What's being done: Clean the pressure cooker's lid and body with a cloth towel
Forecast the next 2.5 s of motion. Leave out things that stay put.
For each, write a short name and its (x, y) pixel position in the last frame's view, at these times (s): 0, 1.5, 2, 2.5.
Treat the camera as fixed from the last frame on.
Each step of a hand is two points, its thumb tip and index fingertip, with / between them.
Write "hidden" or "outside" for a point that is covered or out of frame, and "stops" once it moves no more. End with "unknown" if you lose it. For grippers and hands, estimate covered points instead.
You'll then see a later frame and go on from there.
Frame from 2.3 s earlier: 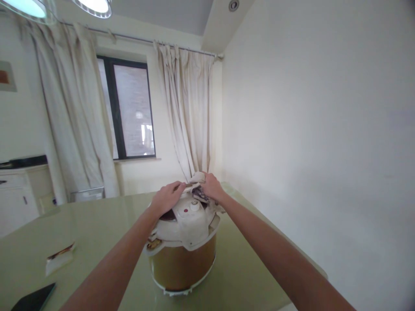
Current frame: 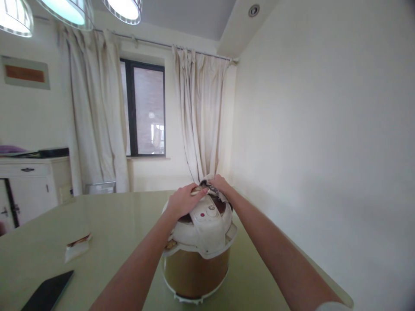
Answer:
beige patterned cloth towel: (209, 187) (240, 234) (194, 284) (235, 257)
right hand: (205, 181)/(205, 181) (238, 220)/(232, 212) (183, 301)/(182, 277) (233, 251)/(234, 232)

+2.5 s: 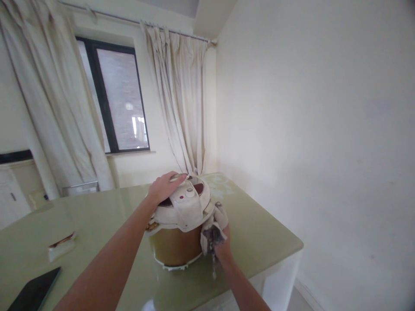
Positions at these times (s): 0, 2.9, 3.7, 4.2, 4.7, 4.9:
beige patterned cloth towel: (214, 229) hidden (178, 203) (152, 211) (162, 181) (172, 174)
right hand: (212, 224)/(214, 209) (171, 169)/(166, 168) (175, 163)/(171, 167) (178, 163)/(173, 168) (181, 161)/(175, 158) (188, 159)/(185, 158)

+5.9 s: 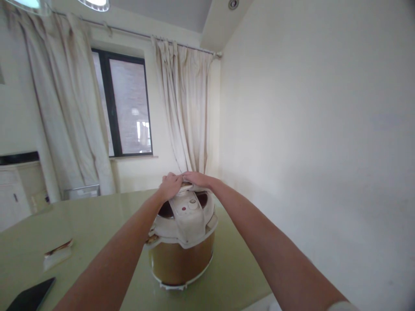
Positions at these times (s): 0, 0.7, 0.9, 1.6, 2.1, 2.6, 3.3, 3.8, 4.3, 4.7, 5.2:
beige patterned cloth towel: (184, 181) (187, 179) (186, 179) (211, 201) (209, 197) (214, 207) (211, 198) (217, 210) (210, 197) (215, 211) (210, 198)
left hand: (181, 181)/(183, 184) (181, 177)/(185, 178) (181, 179)/(185, 178) (182, 172)/(188, 180) (190, 177)/(189, 183) (193, 181)/(187, 186) stops

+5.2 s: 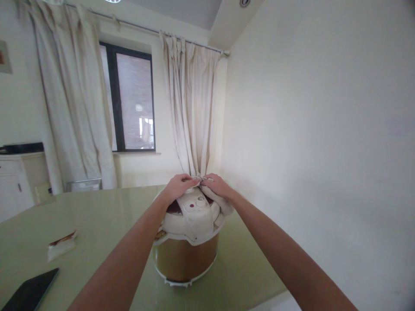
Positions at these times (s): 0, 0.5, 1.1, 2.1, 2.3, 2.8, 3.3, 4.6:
beige patterned cloth towel: (216, 197) (225, 213) (218, 201) (220, 207) (225, 219) (215, 193) (224, 213) (209, 183)
right hand: (201, 182)/(201, 184) (211, 200)/(209, 199) (204, 185)/(202, 188) (206, 190)/(205, 193) (212, 204)/(210, 204) (200, 178)/(201, 184) (210, 194)/(207, 196) (198, 174)/(198, 179)

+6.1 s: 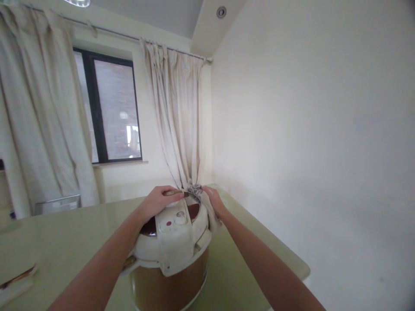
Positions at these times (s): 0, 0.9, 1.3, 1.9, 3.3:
beige patterned cloth towel: (205, 200) (202, 206) (204, 204) (209, 218) (201, 202)
left hand: (184, 194)/(181, 197) (184, 194)/(181, 197) (184, 194)/(181, 197) (184, 193)/(181, 195) (135, 248)/(130, 232)
right hand: (205, 187)/(199, 191) (187, 186)/(186, 190) (194, 186)/(192, 192) (189, 196)/(187, 197) (187, 186)/(187, 190)

